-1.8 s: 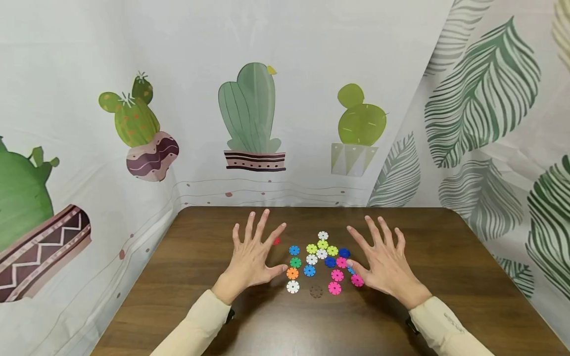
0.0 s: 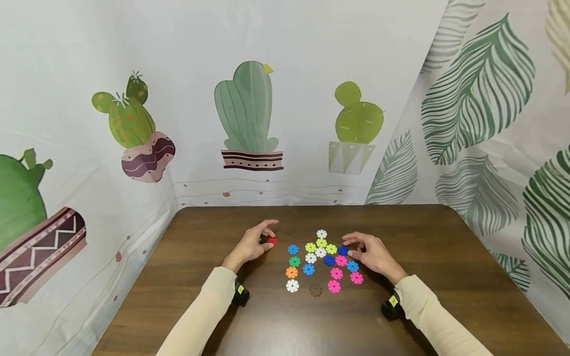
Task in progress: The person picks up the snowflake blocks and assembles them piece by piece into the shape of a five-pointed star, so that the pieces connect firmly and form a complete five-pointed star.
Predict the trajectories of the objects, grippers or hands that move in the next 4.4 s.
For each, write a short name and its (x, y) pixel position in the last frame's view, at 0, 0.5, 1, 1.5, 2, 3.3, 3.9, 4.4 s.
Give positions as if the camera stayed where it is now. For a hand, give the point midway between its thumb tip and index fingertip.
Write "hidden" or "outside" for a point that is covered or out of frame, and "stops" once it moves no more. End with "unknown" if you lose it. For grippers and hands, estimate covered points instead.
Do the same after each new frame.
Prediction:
red snowflake block: (273, 240) (273, 243) (273, 243) (274, 245) (282, 240) (308, 251) (310, 255) (306, 248)
dark blue snowflake block: (343, 250) (343, 250) (347, 250) (345, 246) (339, 242) (319, 249) (318, 252) (316, 245)
left hand: (276, 235) (278, 237) (278, 239) (279, 239) (283, 230) (308, 239) (311, 245) (305, 239)
right hand: (347, 247) (342, 249) (345, 248) (345, 245) (338, 244) (317, 250) (317, 255) (320, 245)

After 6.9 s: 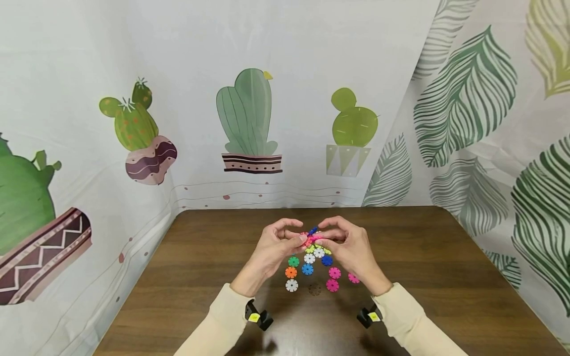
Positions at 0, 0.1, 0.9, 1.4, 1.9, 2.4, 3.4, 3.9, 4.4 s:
red snowflake block: (306, 240) (306, 241) (306, 241) (308, 242) (332, 242) (376, 256) hidden hidden hidden
dark blue snowflake block: (313, 231) (313, 232) (311, 232) (313, 232) (340, 235) (381, 250) stops
pink snowflake block: (314, 239) (313, 239) (312, 239) (314, 239) (340, 242) (382, 256) stops
left hand: (306, 233) (307, 233) (306, 234) (307, 235) (290, 228) (278, 230) (293, 254) (295, 269) (295, 266)
right hand: (319, 236) (319, 237) (322, 234) (321, 236) (349, 238) (386, 249) (351, 267) (351, 263) (349, 259)

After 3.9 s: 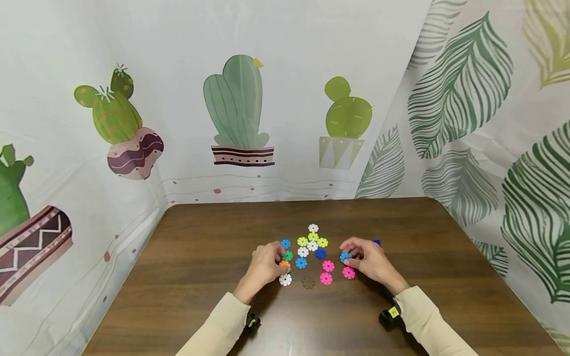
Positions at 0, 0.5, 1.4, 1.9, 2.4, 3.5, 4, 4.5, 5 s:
orange snowflake block: (284, 265) (283, 262) (299, 247) (305, 247) (308, 249) (296, 241) stops
light blue snowflake block: (345, 257) (343, 253) (325, 245) (320, 246) (319, 245) (305, 235) stops
pink snowflake block: (348, 273) (348, 273) (348, 273) (348, 273) (348, 273) (348, 273) (350, 274) (350, 264) (343, 247)
left hand: (288, 264) (288, 261) (300, 245) (308, 243) (311, 246) (297, 238) stops
right hand: (344, 257) (342, 253) (328, 245) (324, 245) (323, 248) (350, 274) (349, 273) (349, 264) (344, 249)

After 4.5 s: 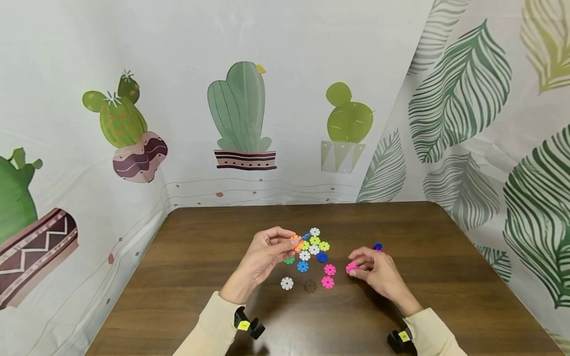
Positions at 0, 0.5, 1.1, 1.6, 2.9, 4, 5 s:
orange snowflake block: (297, 243) (300, 245) (308, 245) (310, 244) (301, 231) hidden (389, 274)
light blue snowflake block: (306, 237) (308, 239) (318, 237) (320, 235) (309, 223) hidden (399, 272)
pink snowflake block: (352, 267) (345, 250) (323, 245) (321, 242) (309, 231) hidden (398, 279)
pink snowflake block: (330, 270) (330, 270) (330, 270) (330, 270) (330, 268) (339, 256) (336, 243)
left hand: (297, 240) (300, 243) (308, 242) (310, 241) (301, 229) (332, 243) (291, 286)
right hand: (351, 267) (345, 252) (327, 249) (325, 248) (327, 266) (336, 259) (335, 245)

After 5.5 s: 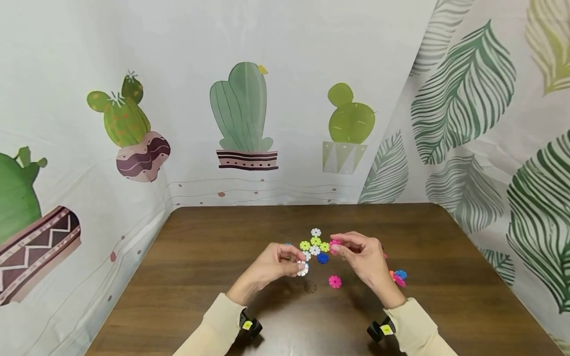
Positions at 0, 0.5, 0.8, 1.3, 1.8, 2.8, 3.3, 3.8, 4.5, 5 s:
pink snowflake block: (335, 244) (328, 249) (324, 251) (323, 252) (323, 254) (312, 241) (305, 233) (306, 234) (308, 236) (313, 240)
white snowflake block: (302, 268) (312, 253) (312, 254) (312, 255) (312, 256) (301, 243) (294, 237) (298, 239) (301, 243) (307, 249)
pink snowflake block: (335, 282) (335, 282) (335, 282) (335, 282) (335, 282) (335, 282) (333, 279) (335, 276) (324, 260) (319, 251)
left hand: (306, 267) (313, 252) (314, 253) (313, 251) (309, 254) (305, 238) (298, 232) (302, 238) (305, 241) (310, 246)
right hand: (333, 243) (327, 245) (323, 249) (323, 252) (323, 255) (325, 249) (330, 278) (332, 275) (328, 257) (326, 250)

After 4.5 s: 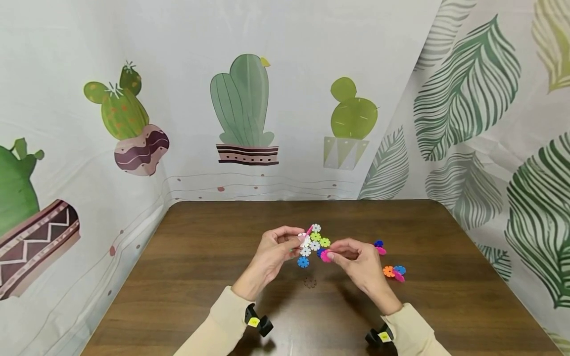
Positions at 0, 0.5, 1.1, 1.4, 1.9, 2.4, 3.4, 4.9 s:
pink snowflake block: (309, 232) (314, 236) (317, 239) (318, 239) (316, 238) (314, 237) (334, 236) (359, 248)
white snowflake block: (304, 239) (310, 245) (311, 247) (312, 248) (310, 247) (310, 246) (327, 243) hidden
pink snowflake block: (326, 256) (322, 248) (322, 247) (321, 247) (319, 246) (317, 243) (337, 242) (364, 255)
left hand: (306, 237) (311, 242) (313, 245) (314, 246) (312, 245) (312, 242) (305, 236) (287, 237)
right hand: (329, 253) (327, 246) (324, 247) (325, 248) (323, 247) (319, 243) (338, 246) (322, 251)

